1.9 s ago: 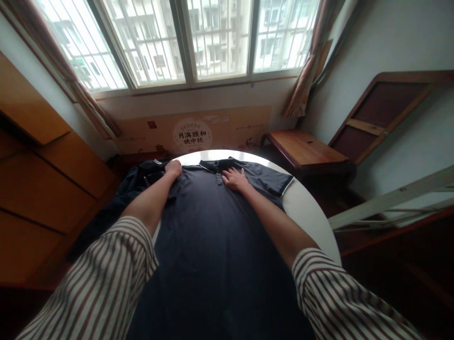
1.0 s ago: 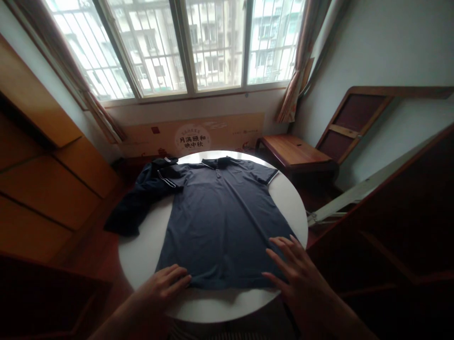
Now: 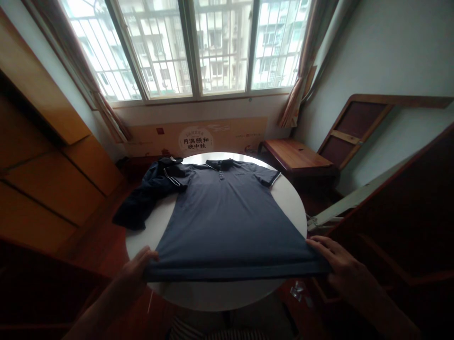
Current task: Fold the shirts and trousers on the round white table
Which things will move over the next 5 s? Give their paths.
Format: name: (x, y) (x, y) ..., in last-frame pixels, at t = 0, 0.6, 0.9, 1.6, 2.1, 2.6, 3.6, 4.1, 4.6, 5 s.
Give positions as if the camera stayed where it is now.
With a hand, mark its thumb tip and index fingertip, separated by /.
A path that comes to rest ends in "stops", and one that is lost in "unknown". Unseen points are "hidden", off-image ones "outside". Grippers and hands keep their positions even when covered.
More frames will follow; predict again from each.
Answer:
dark blue-grey polo shirt: (227, 215) (226, 221) stops
left hand: (142, 268)/(157, 264) (165, 279)/(170, 272) (181, 251)/(189, 237) (181, 260)/(187, 236) (181, 260)/(188, 236) unknown
right hand: (333, 266)/(303, 242) (310, 280)/(294, 254) (302, 241)/(297, 229) (265, 169)/(264, 167) (251, 188)/(251, 178) (247, 186)/(244, 182) unknown

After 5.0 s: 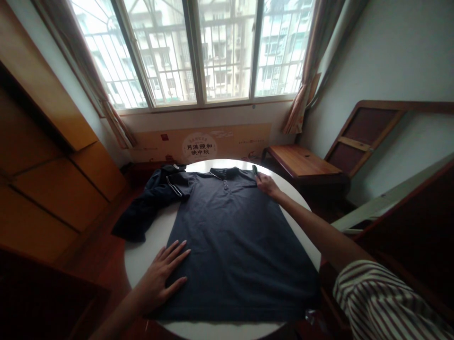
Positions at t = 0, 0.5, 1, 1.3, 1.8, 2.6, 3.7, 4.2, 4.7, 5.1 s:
dark blue-grey polo shirt: (230, 237) (227, 242) (228, 241) (226, 242) (226, 243) (230, 243) (231, 242) (233, 242) (229, 238) (233, 260)
left hand: (182, 277)/(190, 251) (181, 257)/(186, 248) (179, 183)/(170, 184) (175, 178)/(173, 177) (186, 182)/(170, 174) (207, 183)/(204, 180) (197, 175)/(195, 176) (191, 171)/(192, 172) (164, 186)/(166, 188) (157, 262)/(164, 267)
right hand: (256, 179)/(255, 176) (239, 202)/(240, 192) (240, 202)/(240, 193) (240, 203)/(239, 193) (240, 202)/(240, 194) (240, 202)/(239, 194) (253, 173)/(257, 173) (248, 169)/(252, 170) (291, 185)/(290, 181) (323, 245)/(309, 247)

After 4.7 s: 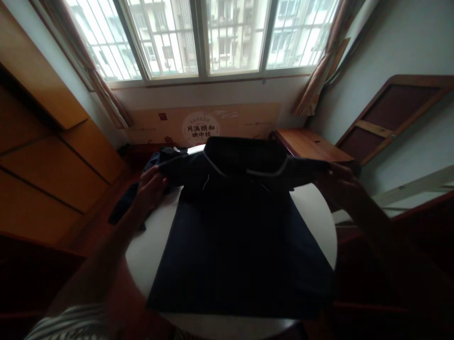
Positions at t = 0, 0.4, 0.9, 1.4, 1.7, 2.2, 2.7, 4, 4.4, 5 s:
dark blue-grey polo shirt: (238, 231) (241, 254) (240, 247) (241, 219) (239, 214) (240, 217) (239, 220) (244, 218) (241, 220) (241, 220)
left hand: (163, 173)/(166, 175) (160, 257)/(168, 260) (192, 207)/(185, 204) (206, 198)/(205, 192) (206, 250)/(210, 237) (184, 243)/(194, 242) (224, 197)/(223, 188) (202, 257)/(205, 253) (215, 222)/(213, 218) (208, 220)/(211, 216)
right hand: (315, 176)/(313, 171) (347, 245)/(327, 245) (283, 206)/(286, 204) (274, 191)/(273, 184) (292, 239)/(279, 227) (315, 239)/(293, 235) (240, 206)/(239, 196) (227, 268)/(229, 262) (229, 210)/(227, 204) (267, 220)/(261, 214)

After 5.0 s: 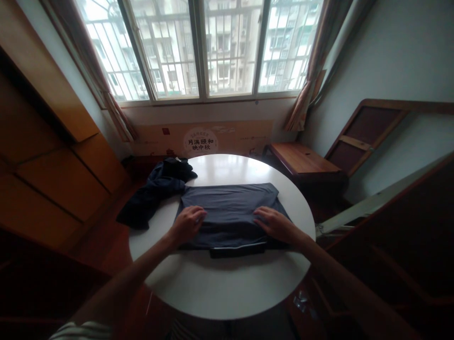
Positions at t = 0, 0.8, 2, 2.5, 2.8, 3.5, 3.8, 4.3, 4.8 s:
left hand: (204, 218)/(207, 215) (245, 258)/(242, 252) (191, 217)/(184, 206) (202, 259)/(209, 243) (221, 254)/(228, 248) (212, 255)/(220, 245) (203, 244)/(214, 238) (190, 244)/(197, 244) (185, 220)/(178, 215)
right hand: (255, 218)/(251, 214) (249, 212)/(252, 217) (223, 244)/(219, 223) (267, 255)/(257, 241) (251, 245)/(242, 246) (263, 246)/(247, 241) (270, 246)/(247, 243) (266, 254)/(256, 254) (239, 271)/(228, 251)

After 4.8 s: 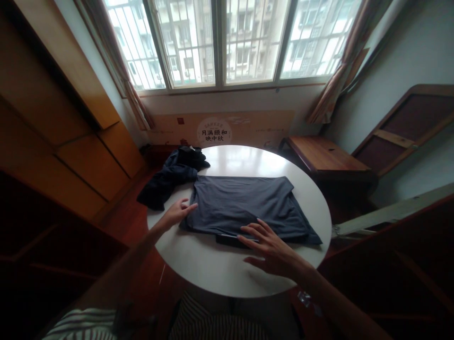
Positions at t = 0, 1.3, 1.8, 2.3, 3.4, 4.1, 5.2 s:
dark blue-grey polo shirt: (245, 209) (274, 203) (275, 209) stops
left hand: (198, 206)/(191, 201) (292, 240)/(299, 226) (259, 244)/(269, 239) (252, 246)/(257, 247) (248, 179)/(243, 180) (242, 178)/(242, 180) (262, 222)/(268, 223)

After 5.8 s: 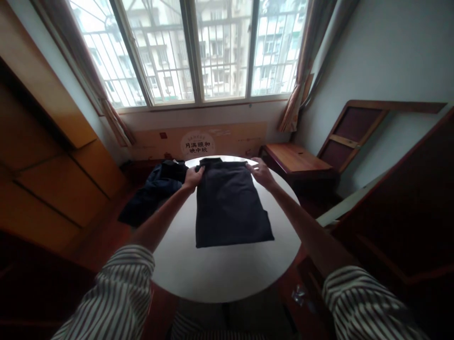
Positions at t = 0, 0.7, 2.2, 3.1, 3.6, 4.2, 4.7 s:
left hand: (208, 166)/(206, 170) (203, 186)/(203, 183) (226, 237)/(229, 229) (225, 237)/(229, 229) (225, 236)/(228, 233) (247, 229)/(247, 229) (252, 237)/(255, 229)
right hand: (246, 166)/(249, 162) (248, 215)/(252, 220) (230, 187)/(231, 185) (231, 181)/(232, 181) (229, 176)/(231, 178) (235, 183)/(235, 182) (233, 178)/(232, 177)

